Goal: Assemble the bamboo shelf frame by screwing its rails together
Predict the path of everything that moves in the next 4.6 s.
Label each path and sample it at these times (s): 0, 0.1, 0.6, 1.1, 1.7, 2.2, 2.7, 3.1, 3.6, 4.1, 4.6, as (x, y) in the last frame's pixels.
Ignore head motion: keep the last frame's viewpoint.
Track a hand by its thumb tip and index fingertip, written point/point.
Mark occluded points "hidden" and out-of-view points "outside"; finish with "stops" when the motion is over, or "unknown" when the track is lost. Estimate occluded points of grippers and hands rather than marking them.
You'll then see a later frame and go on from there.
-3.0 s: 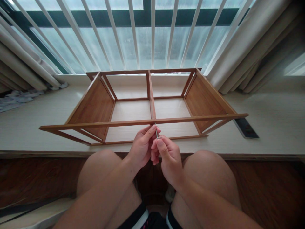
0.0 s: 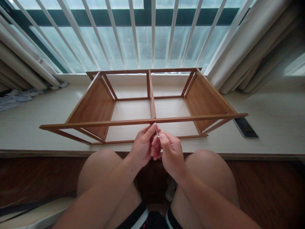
right hand: (161, 134)/(156, 146) (161, 134)/(155, 147) (157, 138)/(155, 148) (152, 138)/(157, 145) (153, 137)/(158, 143) (154, 137)/(158, 143) (156, 136)/(159, 147) (160, 135)/(154, 144) (159, 136)/(155, 148) (152, 138)/(158, 146) (152, 137)/(158, 144)

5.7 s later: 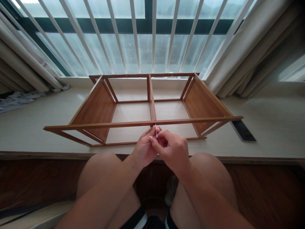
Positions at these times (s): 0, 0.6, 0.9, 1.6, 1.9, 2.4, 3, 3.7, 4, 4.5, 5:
right hand: (153, 139)/(158, 142) (153, 139)/(158, 145) (152, 138)/(157, 142) (154, 135)/(157, 143) (159, 134)/(159, 145) (162, 134)/(157, 145) (154, 136)/(158, 147) (160, 132)/(156, 151) (161, 133)/(160, 150) (159, 133)/(158, 152) (152, 135)/(161, 147)

